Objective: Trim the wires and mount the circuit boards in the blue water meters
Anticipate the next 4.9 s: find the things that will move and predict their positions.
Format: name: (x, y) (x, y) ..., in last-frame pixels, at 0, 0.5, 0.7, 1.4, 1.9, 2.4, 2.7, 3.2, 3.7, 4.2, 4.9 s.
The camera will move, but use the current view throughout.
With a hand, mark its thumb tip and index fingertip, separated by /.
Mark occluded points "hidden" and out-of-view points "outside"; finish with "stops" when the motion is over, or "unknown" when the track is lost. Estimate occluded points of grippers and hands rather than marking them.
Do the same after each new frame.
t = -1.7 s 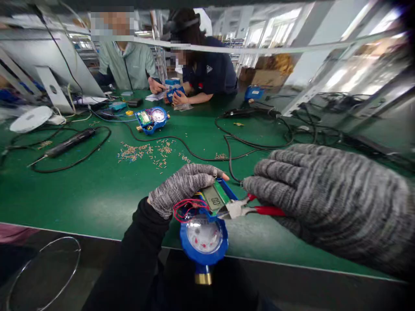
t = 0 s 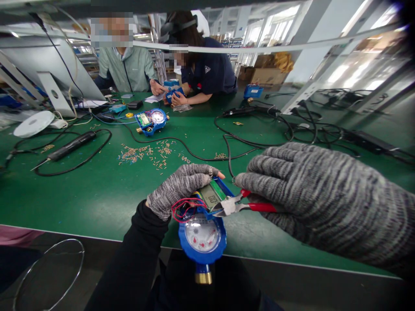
red-handled cutting pliers: (244, 204) (244, 206) (245, 208) (245, 206) (244, 206) (260, 204) (279, 218) (272, 213) (275, 203) (295, 210) (250, 209)
right hand: (254, 198)/(240, 185) (254, 193)/(238, 184) (254, 193)/(239, 187) (250, 198)/(240, 188) (255, 195)/(243, 188) (262, 204)/(251, 190) (288, 219)/(280, 210) (277, 216)/(267, 192) (281, 206)/(272, 193) (296, 208)/(282, 191) (259, 198)/(243, 189)

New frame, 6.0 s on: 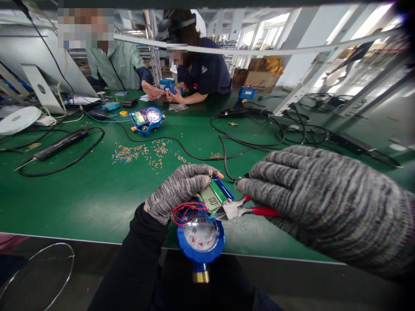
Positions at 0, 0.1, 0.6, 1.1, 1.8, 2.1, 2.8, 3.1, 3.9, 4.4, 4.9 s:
right hand: (254, 195)/(240, 189) (255, 194)/(240, 188) (252, 193)/(240, 188) (261, 193)/(242, 190) (263, 196)/(242, 188) (257, 196)/(241, 190) (255, 192)/(239, 187) (255, 194)/(235, 185) (255, 192)/(236, 183) (260, 198)/(245, 191) (264, 197)/(243, 188)

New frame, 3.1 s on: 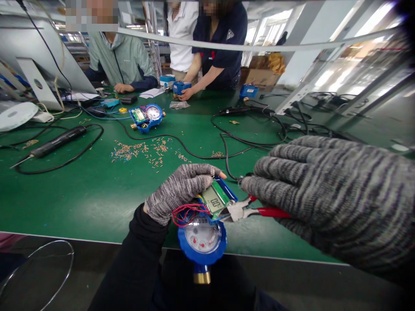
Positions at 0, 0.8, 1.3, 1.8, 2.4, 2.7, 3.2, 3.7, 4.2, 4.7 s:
blue water meter: (202, 232) (203, 232) (203, 232) (204, 232) (204, 232) (203, 232) (203, 232) (204, 233) (207, 228) (211, 242)
red-handled cutting pliers: (252, 208) (252, 209) (256, 211) (258, 210) (253, 208) (252, 210) (252, 211) (275, 195) (267, 198) (369, 234)
LCD circuit board in blue holder: (217, 198) (218, 199) (217, 198) (217, 197) (218, 198) (217, 199) (218, 199) (218, 200) (207, 177) (195, 178)
left hand: (220, 180)/(226, 176) (221, 180)/(228, 176) (220, 181)/(227, 176) (219, 180)/(227, 176) (220, 180)/(228, 176) (221, 180)/(228, 176) (222, 180)/(229, 176) (220, 180)/(226, 174) (205, 179)/(199, 154) (203, 192)/(181, 186)
right hand: (261, 196)/(239, 186) (262, 193)/(240, 183) (268, 199)/(250, 192) (271, 199)/(247, 188) (262, 195)/(245, 190) (258, 196)/(243, 189) (259, 194)/(244, 191) (271, 192)/(261, 177) (257, 199)/(263, 187) (214, 202)/(205, 203)

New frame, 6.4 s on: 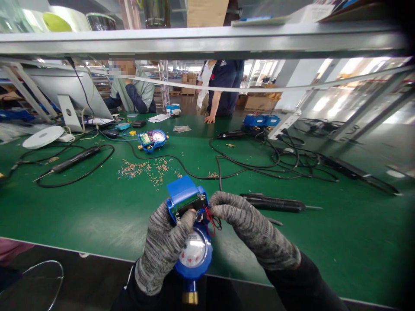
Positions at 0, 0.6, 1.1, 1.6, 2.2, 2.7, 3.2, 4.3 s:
LCD circuit board in blue holder: (186, 198) (190, 200) (184, 200) (177, 198) (179, 198) (176, 192) (182, 195) (187, 195)
left hand: (195, 210)/(192, 205) (200, 206)/(200, 195) (188, 207)/(193, 197) (176, 204)/(185, 192) (177, 202)/(185, 198) (181, 200)/(182, 188) (190, 206)/(186, 201) (195, 203)/(190, 196)
right hand: (214, 208)/(214, 215) (215, 202)/(215, 205) (207, 206)/(209, 210) (197, 200)/(199, 202) (185, 198)/(179, 198) (210, 216)/(209, 204) (204, 206)/(202, 198) (207, 206)/(205, 209)

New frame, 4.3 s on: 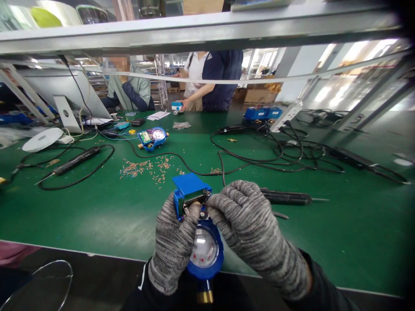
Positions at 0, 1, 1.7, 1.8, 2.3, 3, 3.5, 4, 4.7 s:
LCD circuit board in blue holder: (191, 193) (184, 195) (180, 196) (182, 197) (176, 193) (172, 195) (170, 197) (173, 198) (177, 199)
left hand: (199, 200)/(194, 193) (192, 199)/(197, 190) (183, 202)/(185, 195) (184, 204)/(190, 195) (179, 200)/(181, 195) (180, 202)/(176, 189) (185, 204)/(181, 202) (188, 205)/(181, 201) (194, 210)/(190, 201)
right hand: (212, 203)/(210, 207) (205, 196)/(206, 199) (192, 197)/(195, 201) (194, 197)/(196, 199) (208, 188)/(206, 181) (205, 227)/(204, 209) (203, 228)/(205, 206) (209, 220)/(208, 199) (209, 215)/(211, 201)

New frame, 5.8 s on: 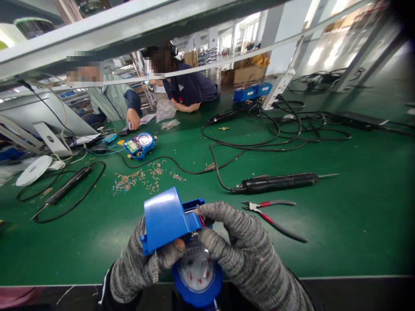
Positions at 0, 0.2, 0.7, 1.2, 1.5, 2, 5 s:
blue water meter: (197, 260) (197, 258) (196, 256) (194, 256) (196, 258) (198, 260) (192, 235)
LCD circuit board in blue holder: (169, 222) (158, 217) (159, 212) (161, 210) (163, 210) (169, 210) (200, 278)
left hand: (176, 236)/(169, 216) (162, 229)/(166, 217) (153, 222)/(168, 216) (155, 214)/(170, 206) (159, 214)/(165, 205) (180, 219)/(176, 198) (184, 265)/(195, 236)
right hand: (202, 228)/(200, 212) (209, 231)/(208, 212) (200, 222)/(192, 215) (196, 215)/(188, 212) (204, 225)/(202, 213) (203, 218)/(198, 205) (237, 273)/(215, 249)

